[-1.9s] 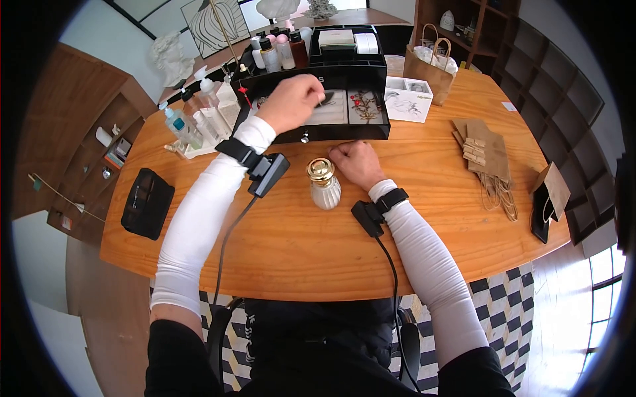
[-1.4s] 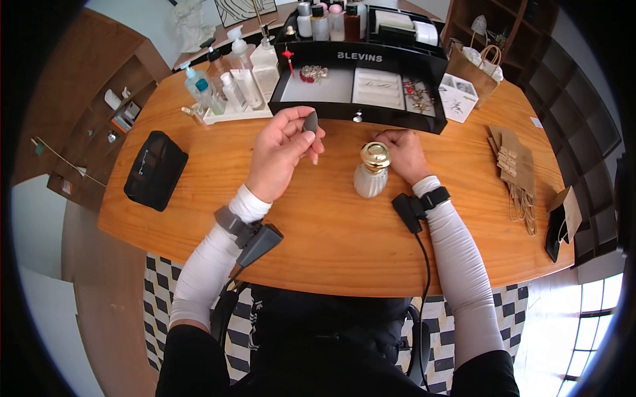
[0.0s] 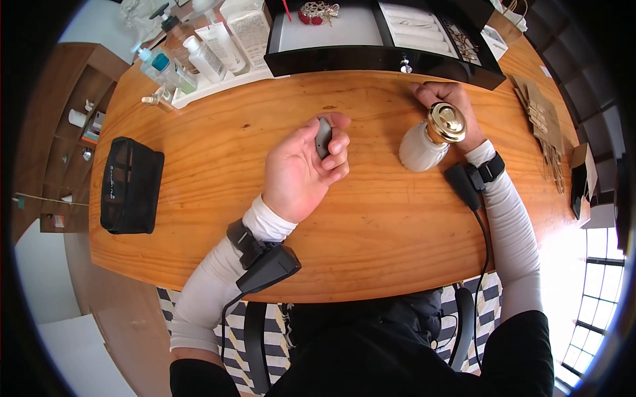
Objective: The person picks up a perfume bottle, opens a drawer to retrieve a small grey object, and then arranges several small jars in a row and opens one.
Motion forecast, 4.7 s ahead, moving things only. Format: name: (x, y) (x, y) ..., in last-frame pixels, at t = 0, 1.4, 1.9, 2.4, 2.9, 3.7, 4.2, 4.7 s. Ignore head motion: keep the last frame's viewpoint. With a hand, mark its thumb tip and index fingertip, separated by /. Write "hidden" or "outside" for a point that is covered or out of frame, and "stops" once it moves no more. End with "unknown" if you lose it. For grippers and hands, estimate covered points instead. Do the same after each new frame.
small grey oval object: (323, 137) (335, 132) (323, 146) (331, 133) (334, 140) (347, 135) stops
left hand: (313, 122)/(347, 119) (343, 140)/(342, 112) (318, 118)/(339, 126) (335, 130)/(348, 112) (329, 122)/(345, 120) (340, 134)/(347, 122) (333, 128)/(344, 130) (326, 126)/(346, 126)

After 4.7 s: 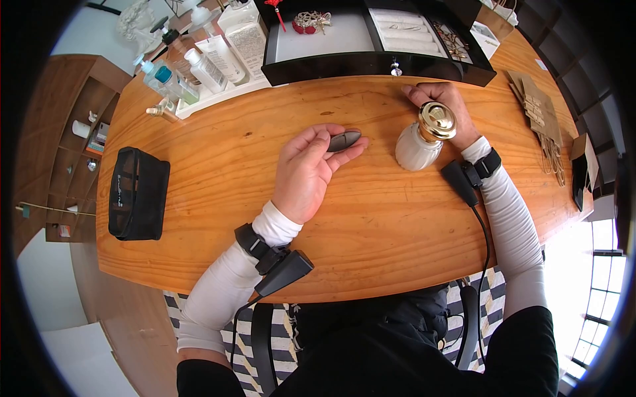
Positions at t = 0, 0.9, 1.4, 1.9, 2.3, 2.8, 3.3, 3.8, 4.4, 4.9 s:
small grey oval object: (344, 141) (338, 130) (310, 145) (318, 152) (318, 151) (337, 138) (346, 136) (345, 132) (334, 135) (340, 135)
left hand: (323, 131)/(342, 130) (336, 132)/(348, 129) (290, 110)/(319, 149) (292, 114)/(340, 142) (300, 116)/(348, 137) (336, 139)/(353, 125) (340, 138)/(342, 132) (338, 135)/(339, 130) (334, 136)/(337, 124) (330, 131)/(334, 130)

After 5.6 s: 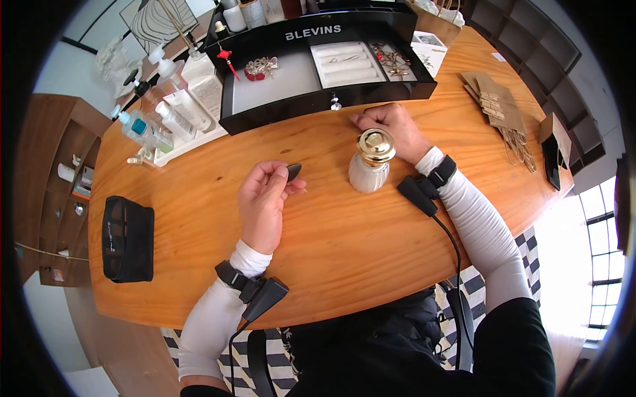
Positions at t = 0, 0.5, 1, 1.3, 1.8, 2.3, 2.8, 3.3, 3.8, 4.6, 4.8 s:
small grey oval object: (292, 172) (293, 172) (290, 172) (288, 172) (286, 170) (286, 168) (285, 169) (284, 169) (286, 167) (279, 162) (277, 161)
thin metal hair clip: (345, 59) (345, 59) (345, 59) (345, 59) (345, 59) (345, 59) (346, 58) (359, 44) hidden hidden hidden
left hand: (281, 168)/(286, 167) (282, 169)/(286, 165) (286, 173)/(287, 164) (290, 175)/(287, 163) (289, 173)/(285, 159) (287, 171)/(285, 154) (290, 171)/(289, 157) (291, 173)/(289, 158) (286, 171)/(288, 157) (268, 158)/(277, 155) (264, 158)/(276, 156)
right hand: (355, 119)/(367, 129) (355, 120)/(365, 129) (353, 119)/(370, 130) (354, 120)/(368, 130) (390, 118)/(404, 130) (358, 68)/(381, 82) (361, 52)/(356, 48) (369, 46)/(360, 38) (345, 42)/(345, 34) (307, 245)/(311, 243) (330, 261)/(345, 258)

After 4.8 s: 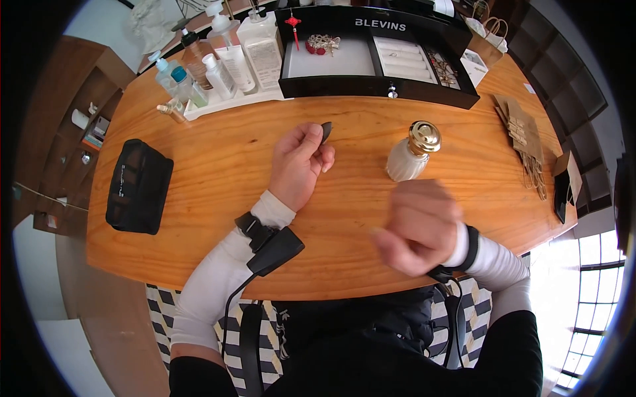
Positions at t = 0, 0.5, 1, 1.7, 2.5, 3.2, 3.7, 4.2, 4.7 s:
small grey oval object: (325, 132) (318, 132) (317, 141) (320, 152) (320, 145) stops
left hand: (314, 127)/(324, 128) (322, 133)/(334, 125) (323, 143)/(329, 123) (316, 126)/(331, 135) (304, 118)/(330, 130) (324, 144)/(335, 129) (328, 157)/(340, 125) stops
right hand: (379, 229)/(392, 230) (456, 114)/(468, 131) (404, 131)/(407, 126) (409, 131)/(418, 128) (408, 126)/(416, 127) (405, 123)/(409, 122) (406, 122)/(409, 121) (409, 130)/(417, 126) (408, 122)/(413, 122)

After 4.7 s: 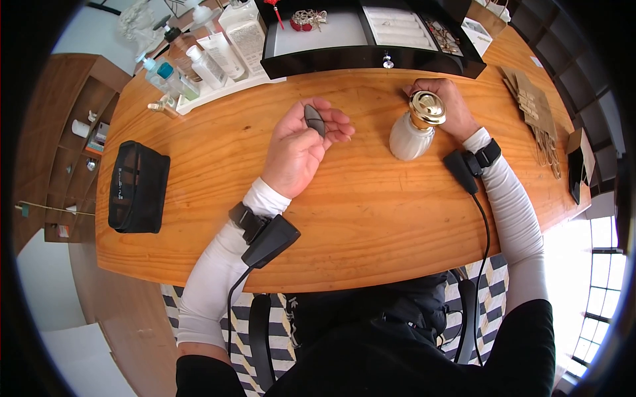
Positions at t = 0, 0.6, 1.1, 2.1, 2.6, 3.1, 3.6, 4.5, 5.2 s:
small grey oval object: (314, 121) (316, 123) (316, 123) (317, 115) (336, 126) (317, 118) (314, 118) (308, 118) (313, 136)
left hand: (318, 137)/(330, 106) (309, 115)/(333, 97) (309, 118)/(333, 96) (319, 114)/(330, 105) (327, 119)/(333, 108) (324, 123)/(325, 98) (321, 123)/(322, 98) (308, 138)/(317, 95) (307, 109)/(331, 108)

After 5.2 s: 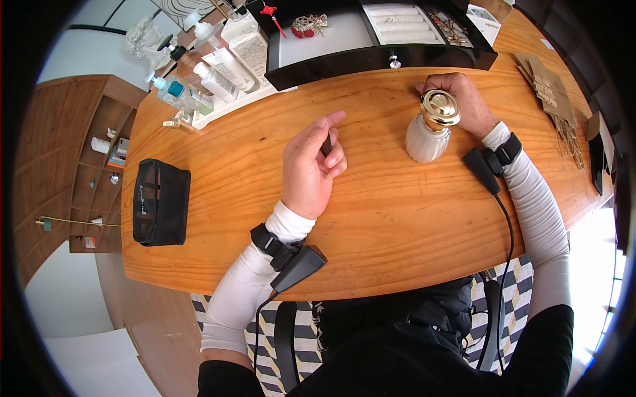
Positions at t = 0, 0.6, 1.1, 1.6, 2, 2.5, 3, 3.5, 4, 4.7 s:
small grey oval object: (326, 145) (325, 146) (326, 150) (330, 151) (331, 150) (332, 150) (339, 148) (352, 136) stops
left hand: (317, 119)/(342, 115) (293, 109)/(359, 119) (297, 112)/(364, 118) (313, 122)/(363, 120) (316, 122)/(361, 118) (321, 122)/(361, 116) (327, 124)/(358, 127) (351, 143)/(358, 114) (356, 151)/(357, 108) (357, 151)/(361, 110)

